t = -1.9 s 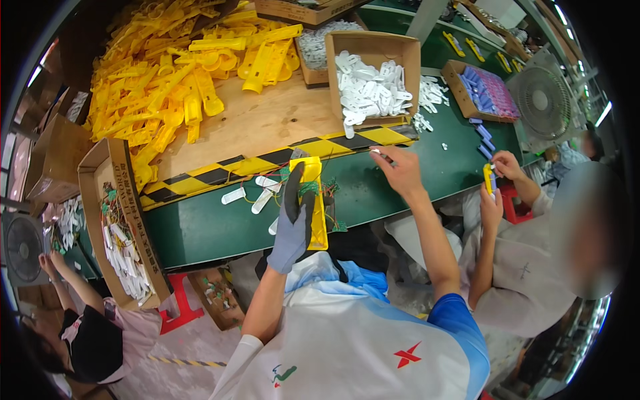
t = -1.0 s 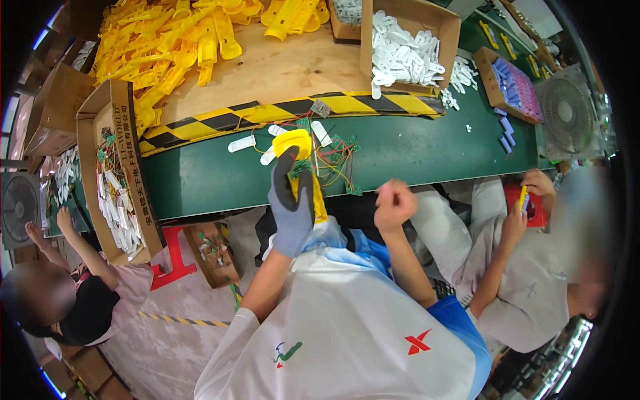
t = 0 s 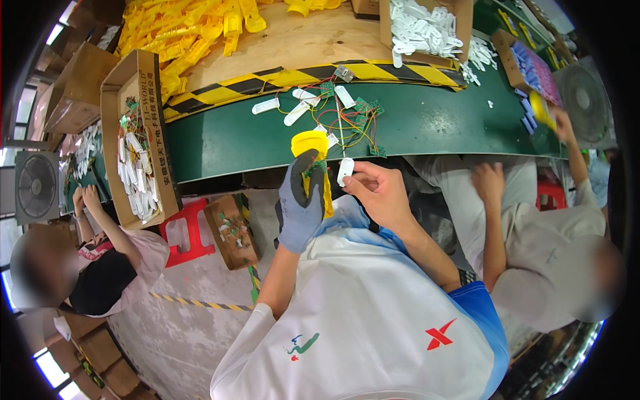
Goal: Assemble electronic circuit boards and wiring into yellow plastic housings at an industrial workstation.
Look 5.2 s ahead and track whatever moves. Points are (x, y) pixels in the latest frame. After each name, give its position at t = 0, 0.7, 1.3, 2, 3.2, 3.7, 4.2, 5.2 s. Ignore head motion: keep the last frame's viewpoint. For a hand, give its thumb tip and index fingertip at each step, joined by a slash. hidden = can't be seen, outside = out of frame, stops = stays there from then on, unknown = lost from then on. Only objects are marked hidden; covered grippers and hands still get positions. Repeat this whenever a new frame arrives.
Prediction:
yellow plastic housing with circuit board: (316, 170) (336, 177) (343, 162) (352, 148) (361, 138) (362, 103) (358, 114) (368, 113)
small white plastic piece: (345, 171) (359, 195) (359, 169) (365, 147) (375, 140) (381, 105) (373, 107) (379, 101)
left hand: (316, 174)/(310, 156) (338, 179)/(337, 158) (343, 159)/(343, 142) (352, 153)/(352, 134) (363, 148)/(366, 131) (366, 121)/(338, 89) (360, 108)/(354, 80) (352, 108)/(340, 77)
right hand: (348, 182)/(345, 168) (368, 195)/(364, 187) (366, 160)/(366, 162) (359, 162)/(365, 133) (372, 152)/(378, 132) (386, 127)/(386, 101) (379, 132)/(373, 110) (377, 119)/(381, 106)

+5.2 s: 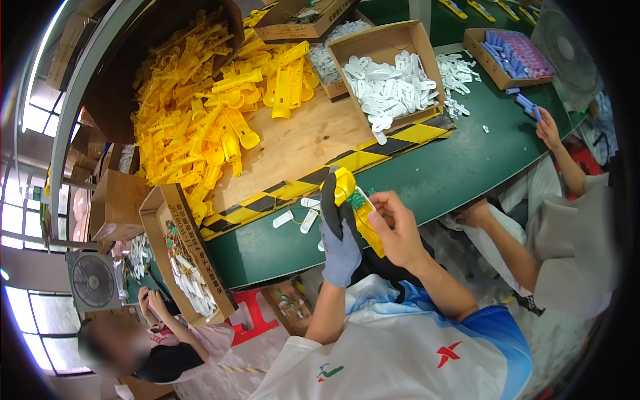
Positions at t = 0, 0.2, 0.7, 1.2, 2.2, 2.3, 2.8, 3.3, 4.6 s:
yellow plastic housing with circuit board: (360, 212) (353, 207) (318, 217) (314, 213) (304, 209) (287, 208) (313, 217) (486, 137) (537, 141)
small white plastic piece: (365, 199) (364, 193) (362, 198) (367, 196) (358, 192) (349, 188) hidden hidden hidden
yellow plastic housing: hidden hidden (275, 97) (275, 97) (275, 97) (275, 97) (275, 97) (272, 94) (363, 301)
green circuit board with wires and white strip: hidden hidden hidden hidden hidden hidden hidden (335, 192) (341, 115)
left hand: (345, 210)/(327, 185) (346, 210)/(334, 184) (352, 208)/(346, 197) (355, 207)/(349, 196) (353, 201)/(347, 186) (343, 193)/(315, 173) (359, 205)/(336, 174) (279, 112)/(261, 105) (375, 305)/(374, 277)
right hand: (366, 219)/(369, 201) (370, 205)/(365, 189) (366, 209)/(361, 190) (369, 208)/(366, 190) (364, 202)/(356, 183) (356, 211)/(349, 177) (368, 233)/(370, 206) (486, 152)/(500, 142) (340, 130)/(334, 119)

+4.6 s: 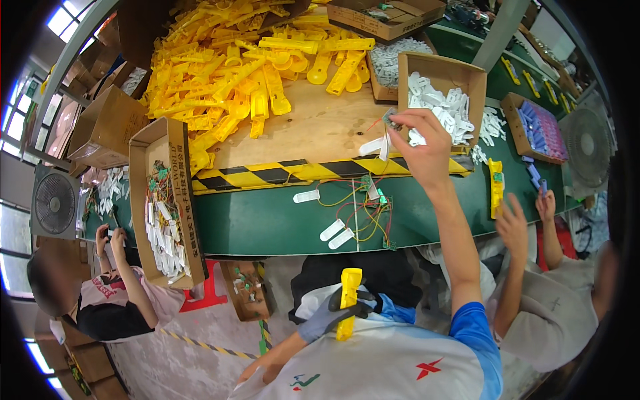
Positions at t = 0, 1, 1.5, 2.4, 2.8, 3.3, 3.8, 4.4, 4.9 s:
yellow plastic housing: (348, 303) (398, 216) (308, 193) (340, 232) (352, 210) (311, 174) (320, 192) (336, 214) (340, 220)
green circuit board with wires and white strip: (391, 120) (420, 203) (388, 247) (365, 262) (368, 269) (374, 241) (369, 213) (338, 203) (340, 209)
left hand: (359, 310)/(362, 282) (401, 243)/(401, 217) (331, 202)/(311, 177) (328, 223)/(352, 207) (335, 188)/(355, 191) (285, 151)/(306, 148) (309, 175)/(308, 164) (339, 204)/(341, 195) (326, 203)/(342, 209)
right hand: (393, 134)/(394, 122) (413, 221)/(418, 207) (389, 247)/(392, 257) (377, 252)/(363, 218) (375, 255)/(370, 215) (380, 253)/(381, 223) (381, 212)/(381, 202) (357, 213)/(353, 206) (359, 214)/(356, 205)

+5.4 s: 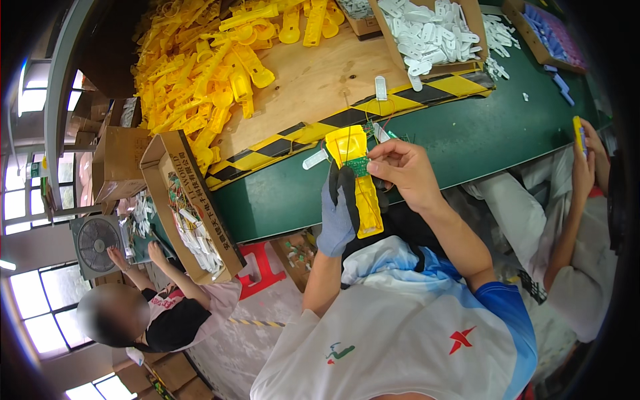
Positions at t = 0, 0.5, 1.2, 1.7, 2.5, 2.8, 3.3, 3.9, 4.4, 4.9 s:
yellow plastic housing: (356, 181) (363, 182) (357, 189) (353, 196) (347, 181) (341, 183) (322, 185) (371, 182) (369, 190) (381, 171)
green circuit board with wires and white strip: (358, 167) (363, 166) (350, 171) (345, 180) (339, 164) (338, 175) (315, 176) (372, 171) (371, 177) (388, 159)
small white plastic piece: hidden hidden hidden (419, 69) (393, 156) (395, 161) (390, 170) (393, 175) (391, 163) (388, 161)
left hand: (344, 167)/(359, 161) (347, 171)/(363, 167) (350, 174)/(355, 168) (368, 174)/(365, 159) (387, 170)/(362, 134) (397, 177)/(367, 134) (381, 178)/(372, 145) (372, 172)/(360, 139) (371, 169)/(361, 139) (380, 174)/(368, 149)
right hand: (369, 168)/(368, 159) (372, 170)/(372, 160) (420, 96)/(417, 86) (420, 73)/(423, 69) (396, 163)/(388, 144) (396, 162)/(391, 144) (393, 174)/(387, 158) (392, 178)/(384, 157) (392, 166)/(384, 144) (393, 174)/(383, 150)

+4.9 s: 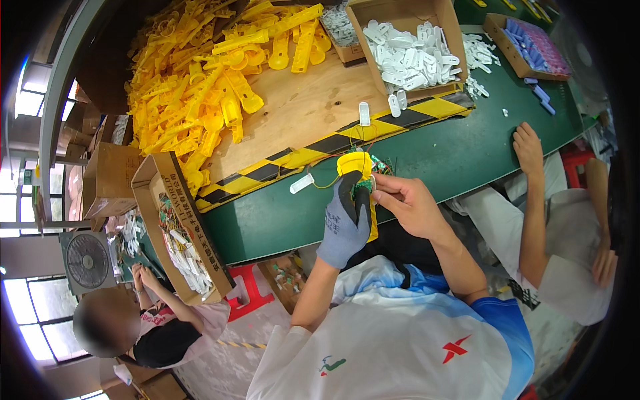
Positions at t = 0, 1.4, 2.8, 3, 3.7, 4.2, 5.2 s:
yellow plastic housing: (360, 195) (371, 191) (557, 136) stops
green circuit board with wires and white strip: (365, 185) (413, 191) (466, 155) (466, 155) hidden hidden hidden
small white plastic piece: (372, 183) (385, 174) hidden hidden hidden hidden hidden
yellow plastic housing: hidden hidden (216, 117) (203, 133) (288, 176) (280, 183) (317, 226)
green circuit board with wires and white strip: hidden hidden (370, 162) (370, 162) (366, 120) (344, 165) hidden
tangle of wired circuit boards: (380, 165) (380, 165) (380, 165) (380, 165) (376, 132) (362, 159) (375, 128)
left hand: (364, 196)/(352, 172) (377, 195)/(369, 177) (229, 115)/(209, 113) (212, 148)/(209, 139) (329, 189)/(308, 167) (325, 192)/(303, 171) (366, 223)/(349, 187)
right hand: (376, 196)/(367, 174) (390, 194)/(386, 170) (388, 119)/(391, 111) (358, 116)/(369, 108) (387, 70)/(390, 60) (349, 132)/(339, 122) (366, 179)/(362, 192)

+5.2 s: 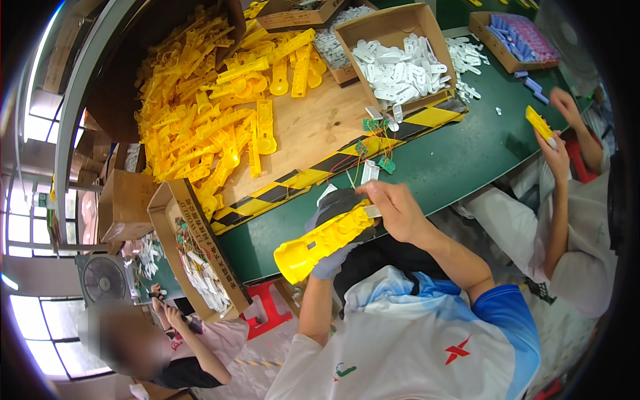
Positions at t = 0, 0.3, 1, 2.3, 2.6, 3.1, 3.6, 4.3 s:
yellow plastic housing: (325, 240) (333, 254) (296, 204) (247, 172) (336, 182) (340, 189) (352, 195) (355, 208)
green circuit board with wires and white strip: hidden hidden (394, 213) (381, 212) (357, 196) (355, 198) (354, 186) (355, 198)
left hand: (371, 234)/(352, 202) (377, 232)/(360, 201) (344, 217)/(312, 190) (291, 198)/(272, 167) (341, 212)/(322, 180) (347, 202)/(337, 190) (346, 212)/(343, 188) (348, 206)/(347, 196)
right hand: (367, 192)/(366, 205) (375, 191)/(350, 208) (386, 215)/(374, 198) (391, 202)/(379, 195) (365, 191)/(358, 191) (366, 197)/(359, 190) (367, 189)/(363, 180) (366, 200)/(366, 193)

